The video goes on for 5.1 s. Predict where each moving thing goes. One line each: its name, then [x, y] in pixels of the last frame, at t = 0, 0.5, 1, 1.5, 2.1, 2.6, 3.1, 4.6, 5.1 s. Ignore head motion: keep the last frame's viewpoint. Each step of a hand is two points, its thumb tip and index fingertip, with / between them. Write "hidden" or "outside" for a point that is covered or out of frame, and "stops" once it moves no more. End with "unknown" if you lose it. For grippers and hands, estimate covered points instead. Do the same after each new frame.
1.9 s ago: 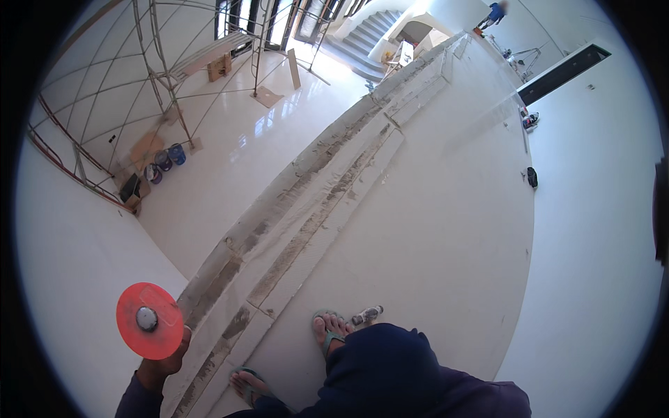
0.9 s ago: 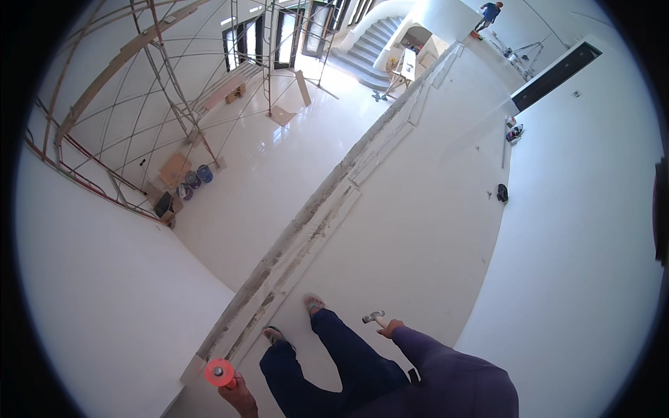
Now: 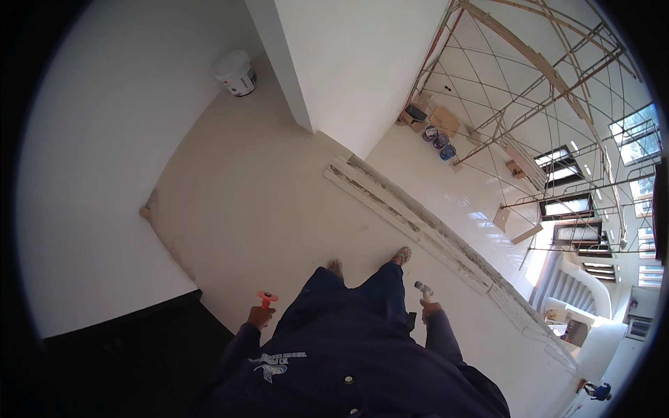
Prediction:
chisel with orange hand guard: [267, 301] [269, 275] [232, 252] [217, 223] [185, 125] [192, 139] [189, 143] [186, 141] [184, 151]
wooden-handled ball-peen hammer: [426, 298] [397, 257] [364, 213] [333, 179] hidden hidden hidden hidden hidden
left hand: [275, 311]/[270, 315] [277, 283]/[272, 289] [241, 260]/[235, 264] [224, 231]/[218, 234] [189, 132]/[184, 135] [193, 146]/[186, 148] [192, 150]/[187, 151] [188, 148]/[183, 153] [191, 153]/[186, 156]
right hand: [420, 300]/[422, 312] [387, 290]/[397, 296] [357, 215]/[367, 225] [322, 178]/[337, 188] [267, 209]/[271, 218] [266, 201]/[270, 209] [267, 186]/[268, 204] [258, 191]/[264, 204] [259, 186]/[264, 201]

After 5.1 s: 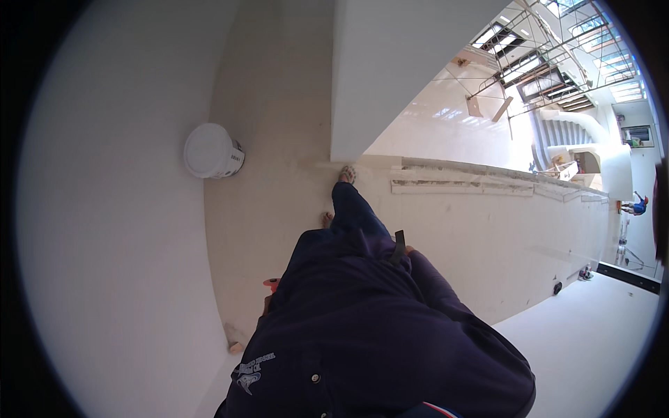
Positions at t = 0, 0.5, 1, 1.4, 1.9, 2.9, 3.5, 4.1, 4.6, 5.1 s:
chisel with orange hand guard: [273, 284] [281, 250] [288, 282] [325, 257] [385, 248] [396, 235] [369, 182] [387, 205] [409, 186] [418, 149]
wooden-handled ball-peen hammer: hidden hidden [424, 249] [450, 261] [459, 246] [474, 258] [442, 191] [425, 204] [427, 187] [429, 180]
left hand: [284, 280]/[280, 287] [292, 258]/[287, 266] [298, 292]/[294, 295] [335, 274]/[331, 277] [386, 262]/[379, 260] [400, 250]/[395, 248] [376, 189]/[375, 184] [385, 207]/[383, 205] [406, 188]/[406, 185] [425, 155]/[420, 154]
right hand: [386, 253]/[397, 260] [400, 249]/[413, 252] [415, 250]/[422, 259] [440, 269]/[446, 273] [455, 264]/[460, 260] [474, 273]/[473, 267] [442, 198]/[447, 192] [426, 207]/[424, 202] [428, 192]/[429, 184] [426, 181]/[430, 179]

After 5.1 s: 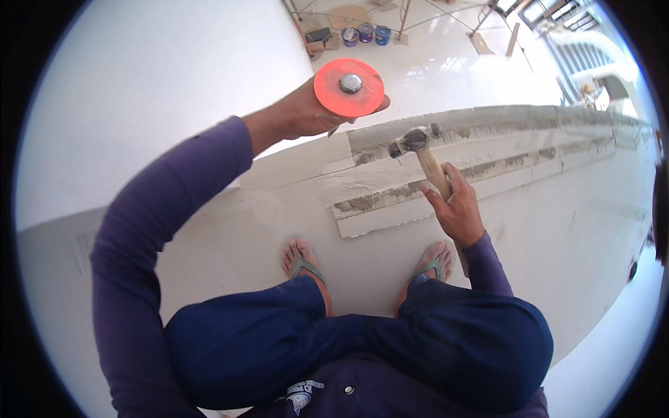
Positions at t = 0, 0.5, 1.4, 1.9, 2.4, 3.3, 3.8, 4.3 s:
chisel with orange hand guard: [348, 91] [374, 111] [381, 103] [382, 111] [385, 118] [391, 121] [410, 126] [416, 124]
wooden-handled ball-peen hammer: [436, 178] [447, 184] [486, 128] [492, 136] [521, 127] [521, 130] [548, 146] [545, 158]
left hand: [382, 103]/[368, 106] [397, 131]/[395, 107] [396, 128]/[392, 109] [393, 135]/[393, 115] [391, 143]/[395, 119] [397, 143]/[401, 122] [408, 147]/[411, 131] [414, 145]/[414, 129]
right hand: [425, 186]/[438, 172] [437, 187]/[444, 185] [463, 142]/[471, 121] [466, 147]/[470, 125] [497, 139]/[490, 123] [494, 145]/[488, 145] [528, 141]/[514, 147] [523, 144]/[513, 149]

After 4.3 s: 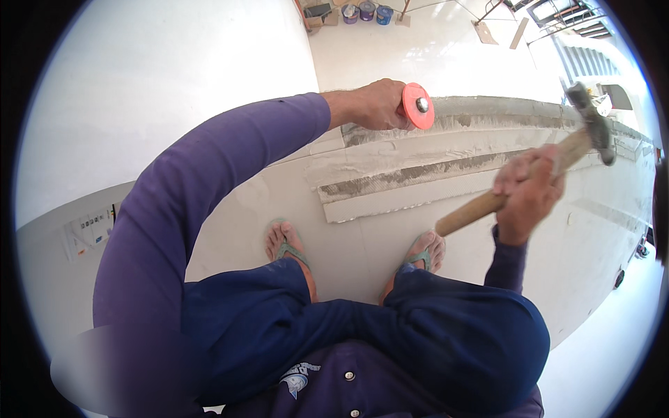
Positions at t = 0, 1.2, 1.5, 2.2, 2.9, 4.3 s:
wooden-handled ball-peen hammer: [554, 162] [532, 152] [509, 147] [491, 154] [486, 149] [477, 152]
right hand: [533, 144]/[521, 147] [504, 138]/[496, 152] [486, 140]/[485, 154] [467, 148]/[467, 164] [464, 143]/[468, 161] [458, 146]/[465, 162]

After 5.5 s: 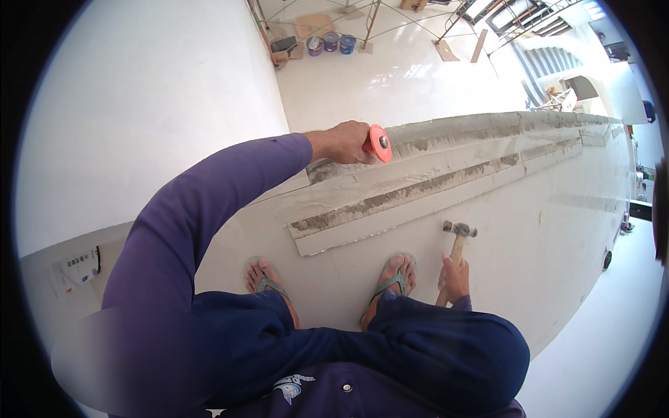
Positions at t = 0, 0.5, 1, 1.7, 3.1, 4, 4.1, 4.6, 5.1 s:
chisel with orange hand guard: [377, 144] [377, 143] [368, 147] [353, 154] [359, 157] stops
left hand: [372, 161]/[368, 150] [370, 163]/[366, 150] [371, 160]/[370, 148] [278, 174]/[267, 157] [276, 174]/[267, 158] [277, 175]/[267, 157] [281, 178]/[269, 156] [288, 183]/[272, 156] [287, 184]/[272, 157]
right hand: [444, 253]/[448, 263] [442, 235]/[459, 233] [378, 168]/[364, 129] [371, 159]/[372, 154] [371, 158]/[370, 158] [342, 165]/[353, 144] [342, 165]/[352, 144] [344, 166]/[357, 154] [350, 172]/[365, 167]

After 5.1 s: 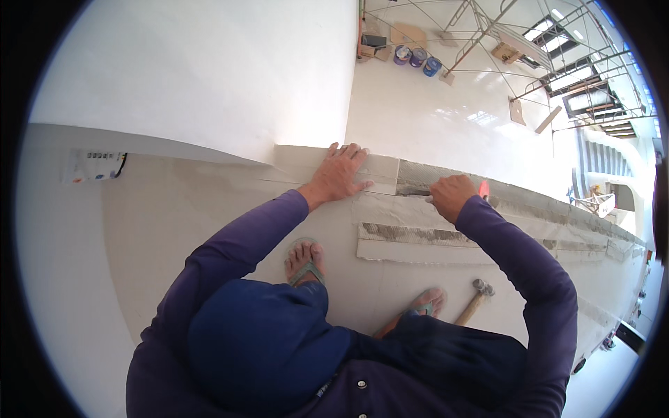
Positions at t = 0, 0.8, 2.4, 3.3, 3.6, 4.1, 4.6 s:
left hand: [368, 183]/[364, 151] [372, 183]/[367, 152] [216, 179]/[206, 161] [231, 183]/[225, 169] [240, 181]/[232, 168] [281, 208]/[273, 184] [288, 209]/[284, 185]

